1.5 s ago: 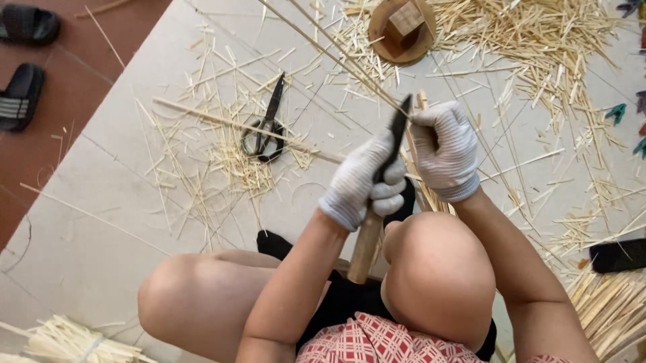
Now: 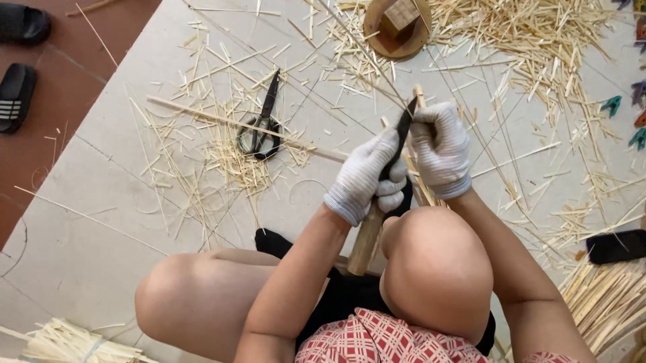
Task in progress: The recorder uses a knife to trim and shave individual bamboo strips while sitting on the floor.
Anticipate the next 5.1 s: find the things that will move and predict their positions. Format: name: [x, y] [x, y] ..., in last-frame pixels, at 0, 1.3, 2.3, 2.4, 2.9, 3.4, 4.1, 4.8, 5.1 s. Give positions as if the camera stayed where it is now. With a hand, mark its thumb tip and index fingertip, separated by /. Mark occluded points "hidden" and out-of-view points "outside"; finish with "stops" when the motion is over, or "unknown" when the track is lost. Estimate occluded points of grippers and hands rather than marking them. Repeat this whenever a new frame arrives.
knife with wooden handle: [383, 186] [335, 163] [332, 176] [315, 163] [386, 184] [361, 193] [381, 218] [375, 220] [346, 236]
thin bamboo strip: [358, 52] [524, 115] hidden hidden hidden hidden hidden hidden hidden
thin bamboo strip: [290, 141] [290, 141] [291, 138] [290, 92] [438, 137] [543, 108] [543, 106] [557, 106] [524, 132]
left hand: [391, 132]/[398, 148] [336, 118]/[345, 123] [339, 133]/[345, 151] [314, 118]/[324, 138] [394, 133]/[419, 133] [372, 172]/[384, 126] [387, 217]/[403, 178] [392, 218]/[409, 186] [356, 227]/[381, 192]
right hand: [416, 124]/[417, 122] [517, 145]/[518, 143] [414, 149]/[411, 150] [458, 146]/[455, 149] [410, 139]/[391, 104] [417, 170]/[415, 149] [421, 184]/[419, 170] [420, 197]/[414, 179] [429, 168]/[424, 145]

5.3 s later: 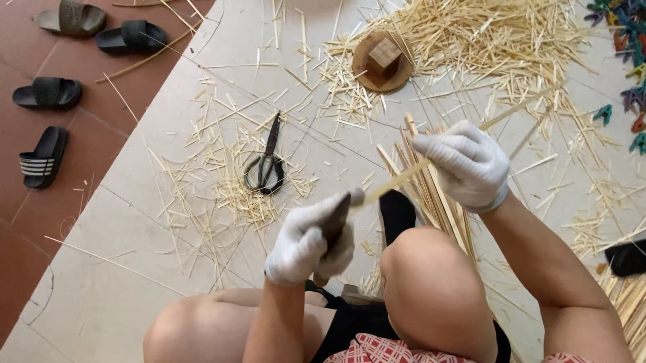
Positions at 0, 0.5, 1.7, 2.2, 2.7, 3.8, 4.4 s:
knife with wooden handle: [329, 237] [350, 191] [344, 194] [358, 188] [355, 186] [358, 189] [331, 180]
thin bamboo strip: [459, 139] [408, 149] [237, 95] [245, 101] [282, 103] [268, 91] [395, 149]
left hand: [316, 242]/[360, 205] [346, 172]/[364, 181] [317, 140]/[337, 138] [347, 142]/[368, 142] [348, 138]/[362, 146] [357, 142]/[366, 158] [324, 134]/[333, 152]
right hand: [428, 150]/[416, 143] [403, 148]/[393, 133] [413, 149]/[406, 136] [412, 149]/[403, 136] [410, 150]/[404, 136] [407, 154]/[406, 142] [448, 195]/[444, 199]

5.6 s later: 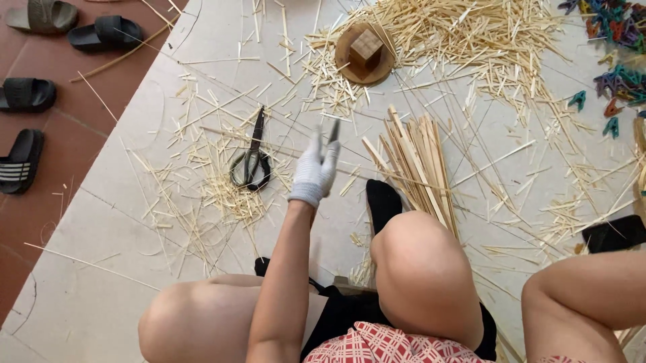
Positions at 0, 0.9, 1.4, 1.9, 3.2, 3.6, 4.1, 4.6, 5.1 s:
knife with wooden handle: [325, 169] [357, 207] [360, 208] [363, 211] [352, 197] [349, 194] [364, 197] [355, 195] [344, 185]
thin bamboo strip: hidden [459, 107] [468, 117] [467, 122] [363, 125] [309, 102] [280, 88] [296, 80] [284, 82]
left hand: [336, 143]/[316, 124] [361, 184]/[386, 155] [360, 186]/[388, 162] [365, 187]/[391, 168] [334, 143]/[355, 153] [333, 142]/[356, 150] [355, 145]/[373, 165] [344, 142]/[360, 159] [339, 137]/[353, 163]
right hand: [554, 120]/[568, 102] [398, 155]/[399, 145] [398, 155]/[402, 147] [401, 163]/[402, 150] [392, 132]/[392, 134] [395, 132]/[393, 135] [394, 133]/[394, 135] [396, 134]/[394, 137] [401, 135]/[403, 140]

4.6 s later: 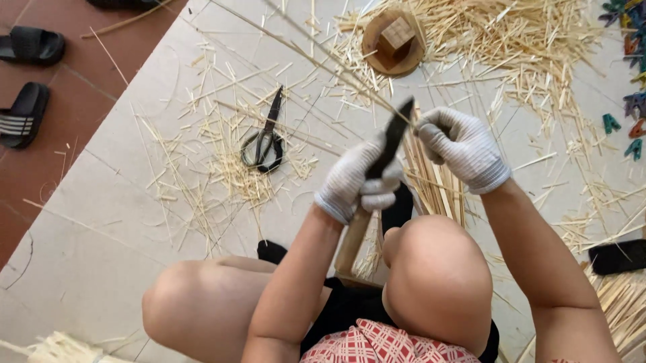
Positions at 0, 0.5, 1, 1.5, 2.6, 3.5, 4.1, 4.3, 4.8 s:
knife with wooden handle: [374, 187] [364, 175] [359, 172] [369, 179] [388, 191] [384, 218] [347, 186] [359, 199] [349, 188]
thin bamboo strip: [323, 61] [310, 61] [314, 60] [322, 59] [348, 62] [334, 58] [472, 127] hidden hidden
thin bamboo strip: [333, 149] [333, 149] [333, 149] [333, 149] [333, 149] [333, 149] [333, 149] [332, 148] [301, 139]
left hand: [370, 131]/[384, 151] [364, 125]/[376, 153] [366, 124]/[380, 141] [373, 130]/[385, 149] [397, 142]/[409, 156] [407, 184]/[401, 178] [356, 143]/[361, 145] [371, 157]/[379, 160] [353, 148]/[359, 168]
right hand: [422, 129]/[418, 132] [426, 130]/[426, 136] [429, 132]/[428, 137] [428, 134]/[427, 140] [429, 138]/[426, 140] [400, 161]/[402, 151] [478, 174]/[484, 161] [398, 175]/[400, 161] [409, 168]/[405, 169]

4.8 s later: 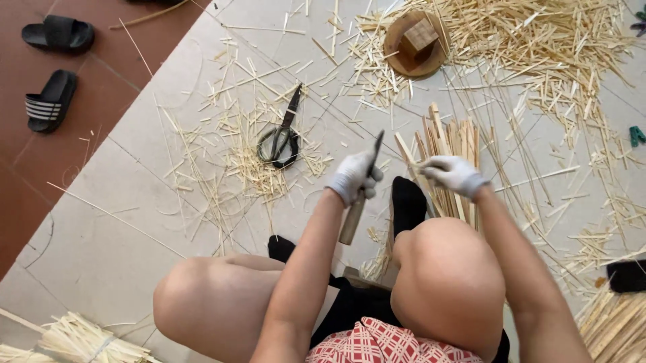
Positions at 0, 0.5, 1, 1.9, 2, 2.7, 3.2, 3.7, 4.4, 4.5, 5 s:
knife with wooden handle: [363, 188] [388, 180] [396, 186] [402, 208] [403, 208] [400, 194] [393, 187] [372, 176] [371, 168] [388, 184] [393, 180]
thin bamboo strip: [323, 136] [585, 156] [623, 128] [611, 110] [612, 110] [598, 130] [543, 144] [471, 113] [445, 102] [420, 93] [386, 63]
left hand: [370, 148]/[375, 168] [388, 136]/[390, 169] [400, 154]/[416, 132] [410, 199]/[435, 170] [411, 200]/[436, 171] [390, 171]/[427, 149] [394, 151]/[416, 118] [373, 128]/[394, 132] [369, 120]/[388, 133] [382, 124]/[397, 141] [387, 128]/[404, 137]
right hand: [425, 171]/[421, 172] [458, 161]/[457, 154] [427, 149]/[428, 132] [450, 173]/[452, 162] [451, 174]/[454, 163] [448, 152]/[448, 139] [449, 136]/[443, 126] [459, 134]/[451, 116] [454, 137]/[453, 122] [451, 139]/[449, 125] [454, 147]/[451, 132]

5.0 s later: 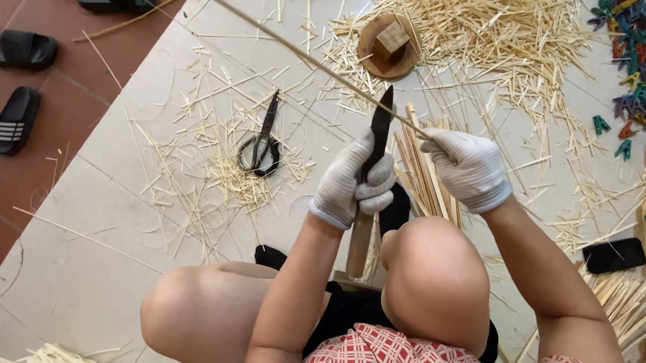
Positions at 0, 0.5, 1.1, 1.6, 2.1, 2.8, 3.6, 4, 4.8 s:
knife with wooden handle: [371, 182] [370, 178] [367, 181] [382, 188] [373, 176] [375, 184] [387, 190] [383, 189] [378, 185]
thin bamboo strip: [333, 74] [331, 70] [341, 65] [355, 66] [362, 67] [356, 65] [363, 64] [370, 66] [545, 121]
left hand: [362, 130]/[379, 139] [373, 133]/[387, 130] [370, 129]/[384, 139] [396, 141]/[406, 138] [376, 132]/[379, 131] [384, 133]/[388, 143] [395, 142]/[399, 145] [393, 143]/[405, 138] [389, 143]/[397, 150]
right hand: [430, 146]/[426, 131] [430, 150]/[425, 134] [430, 150]/[426, 134] [425, 146]/[422, 130] [427, 156]/[426, 137] [423, 155]/[423, 141] [417, 149]/[420, 138] [425, 150]/[418, 143] [543, 185]/[549, 185]

